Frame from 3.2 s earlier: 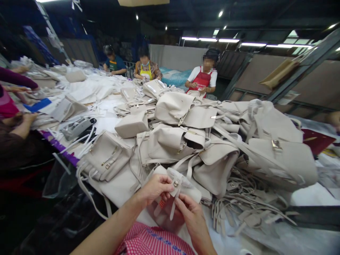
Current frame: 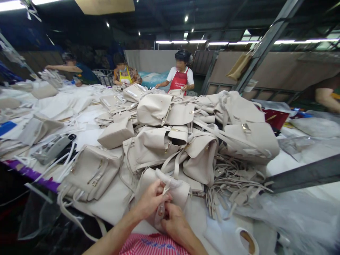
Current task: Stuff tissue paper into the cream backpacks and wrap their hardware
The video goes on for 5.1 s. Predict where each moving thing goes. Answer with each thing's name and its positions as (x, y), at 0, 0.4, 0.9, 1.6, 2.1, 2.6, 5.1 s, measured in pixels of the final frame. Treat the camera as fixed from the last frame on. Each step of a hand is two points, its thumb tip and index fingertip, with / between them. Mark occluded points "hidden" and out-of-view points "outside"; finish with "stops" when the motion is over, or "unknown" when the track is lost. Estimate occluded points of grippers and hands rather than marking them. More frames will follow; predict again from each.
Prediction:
cream backpack: (160, 198) (162, 194) (169, 194) (168, 197) (162, 199) (153, 200) (151, 200)
white tissue paper sheet: hidden (226, 233) (227, 228) (224, 235) (194, 219) (163, 203) (145, 198)
left hand: (169, 195)/(167, 188) (173, 189)/(171, 191) (173, 189)/(171, 192) (173, 195)/(170, 198) (171, 196)/(165, 197) (158, 195)/(157, 204) (141, 213)/(138, 220)

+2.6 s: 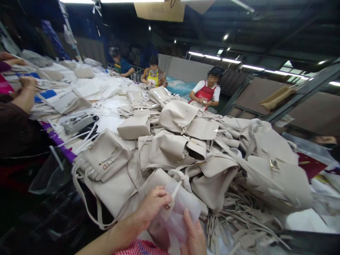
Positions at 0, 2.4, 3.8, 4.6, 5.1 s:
white tissue paper sheet: (180, 211) (166, 200) (198, 207) (182, 211) (173, 208)
left hand: (172, 200)/(170, 209) (150, 212)/(145, 217) (192, 198)/(188, 200) (182, 199)/(180, 197) (177, 196)/(177, 197)
right hand: (186, 208)/(183, 203) (174, 187)/(177, 182) (186, 222)/(186, 213) unknown

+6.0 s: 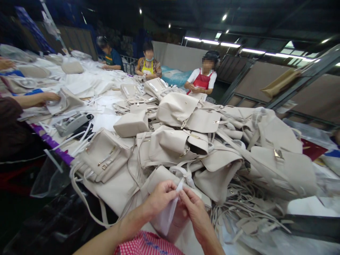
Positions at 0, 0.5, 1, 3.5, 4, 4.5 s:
cream backpack: (171, 202) (170, 203) (171, 201) (182, 203) (182, 201) (182, 207)
white tissue paper sheet: (171, 209) (168, 213) (178, 207) (179, 206) (179, 204) (181, 209)
left hand: (180, 194)/(178, 196) (179, 196)/(176, 195) (185, 192)/(180, 194) (183, 194)/(184, 192) (183, 193)/(185, 192) (186, 194)/(181, 196)
right hand: (180, 191)/(177, 189) (182, 192)/(180, 200) (170, 221)/(169, 230) unknown

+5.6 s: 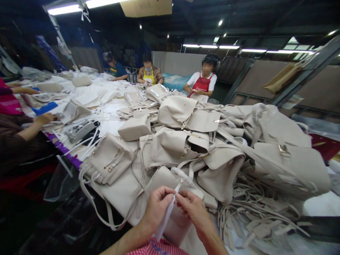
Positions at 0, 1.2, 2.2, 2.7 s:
cream backpack: (174, 202) (181, 204) (143, 234) outside
white tissue paper sheet: (167, 215) (173, 211) hidden hidden
left hand: (174, 197)/(175, 196) (172, 189)/(181, 180) (139, 201)/(128, 218) (170, 186)/(150, 185)
right hand: (175, 194)/(176, 194) (174, 202)/(168, 191) (187, 236)/(173, 219) (194, 221)/(183, 209)

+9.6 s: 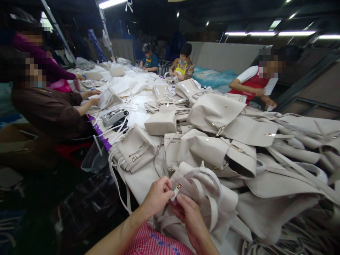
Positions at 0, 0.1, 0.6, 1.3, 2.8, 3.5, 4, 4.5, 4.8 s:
left hand: (172, 195)/(171, 191) (172, 195)/(171, 191) (175, 195)/(173, 197) (178, 192)/(176, 194) (171, 188)/(171, 194) (174, 186)/(174, 192) (172, 188)/(173, 190) (179, 189)/(176, 194) (179, 189)/(175, 195)
right hand: (176, 195)/(173, 195) (178, 195)/(174, 195) (177, 194)/(175, 196) (177, 195)/(179, 197) (175, 188)/(175, 191) (178, 185)/(178, 191) stops

